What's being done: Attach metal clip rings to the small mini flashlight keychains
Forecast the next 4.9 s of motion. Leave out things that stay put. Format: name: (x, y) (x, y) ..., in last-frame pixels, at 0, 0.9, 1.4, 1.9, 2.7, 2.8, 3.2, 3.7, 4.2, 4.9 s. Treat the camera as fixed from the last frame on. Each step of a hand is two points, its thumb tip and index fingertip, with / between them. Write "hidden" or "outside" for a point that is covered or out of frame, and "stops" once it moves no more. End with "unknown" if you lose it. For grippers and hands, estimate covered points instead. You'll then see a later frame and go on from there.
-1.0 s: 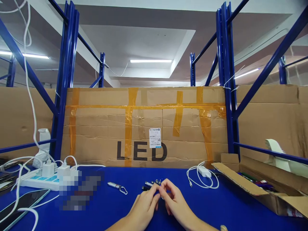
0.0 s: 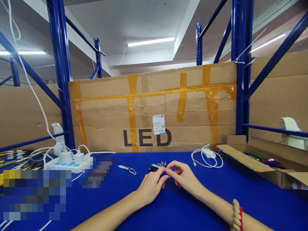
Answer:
left hand: (166, 175)/(169, 176) (165, 175)/(168, 175) (167, 176)/(170, 179) (168, 177)/(168, 182) (168, 179)/(169, 183) stops
right hand: (165, 169)/(166, 171) (166, 170)/(167, 170) (166, 173)/(170, 173) (166, 174)/(169, 174) (166, 174)/(169, 175) stops

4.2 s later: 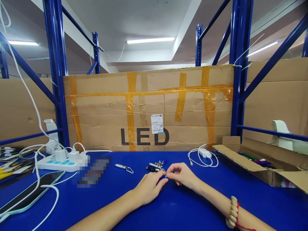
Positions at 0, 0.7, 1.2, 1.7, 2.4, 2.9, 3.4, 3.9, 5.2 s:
left hand: (166, 179)/(166, 182) (166, 180)/(167, 182) (167, 180)/(166, 183) (167, 179)/(166, 183) (166, 180)/(167, 183) (167, 180)/(167, 183) (166, 180)/(167, 183) (166, 179)/(170, 180) (164, 176)/(170, 176)
right hand: (165, 175)/(168, 175) (164, 175)/(167, 176) (164, 175)/(166, 176) (164, 175)/(167, 176) (165, 176)/(167, 176) (164, 176)/(168, 178) (165, 176)/(167, 178) (167, 180)/(172, 183) (163, 176)/(171, 179)

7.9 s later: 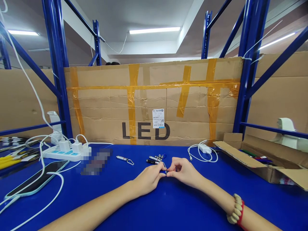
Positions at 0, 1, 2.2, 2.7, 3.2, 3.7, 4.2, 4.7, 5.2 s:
right hand: (166, 174)/(170, 174) (163, 170)/(171, 173) (165, 171)/(172, 172) (164, 171)/(171, 172) (164, 170)/(170, 171) (167, 170)/(166, 169) (172, 164)/(165, 163) (172, 166)/(170, 170) (171, 168)/(170, 172)

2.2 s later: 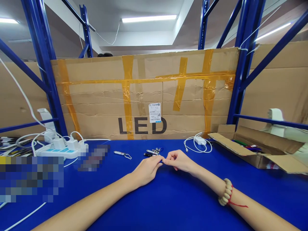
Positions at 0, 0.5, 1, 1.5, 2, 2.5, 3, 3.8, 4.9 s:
right hand: (162, 163)/(168, 164) (161, 164)/(168, 164) (161, 163)/(167, 163) (164, 162)/(163, 161) (168, 156)/(162, 156) (169, 158)/(167, 162) (167, 160)/(167, 164) (165, 160)/(165, 159) (161, 162)/(167, 163)

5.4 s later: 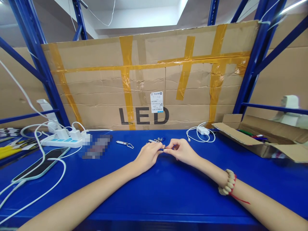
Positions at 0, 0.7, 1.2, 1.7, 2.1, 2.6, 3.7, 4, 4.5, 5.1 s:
blue mini flashlight: (161, 150) (159, 149) (150, 141) (147, 139) (146, 139) (146, 139) (147, 140) (147, 140) (148, 141) (149, 142)
left hand: (161, 150)/(162, 151) (163, 149)/(167, 148) (155, 140)/(156, 137) (151, 138)/(150, 136) (150, 138)/(149, 138) (148, 140)/(149, 138) (151, 140)/(151, 139) (150, 140)/(151, 139) (152, 141)/(152, 140) (154, 141)/(153, 141)
right hand: (162, 151)/(169, 151) (163, 151)/(168, 151) (169, 141)/(169, 136) (161, 152)/(160, 140) (162, 153)/(158, 141) (161, 153)/(158, 139) (164, 146)/(162, 140) (169, 141)/(165, 140) (166, 144)/(169, 146) (168, 145)/(166, 146)

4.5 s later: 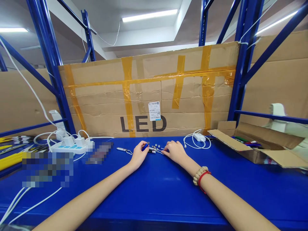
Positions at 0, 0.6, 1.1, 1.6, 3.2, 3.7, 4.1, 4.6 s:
right hand: (162, 151)/(165, 152) (164, 152)/(163, 152) (163, 153)/(163, 152) (164, 152)/(164, 153) (155, 145)/(155, 147) (153, 147)/(153, 150) (153, 154)/(151, 151) (154, 156)/(159, 160)

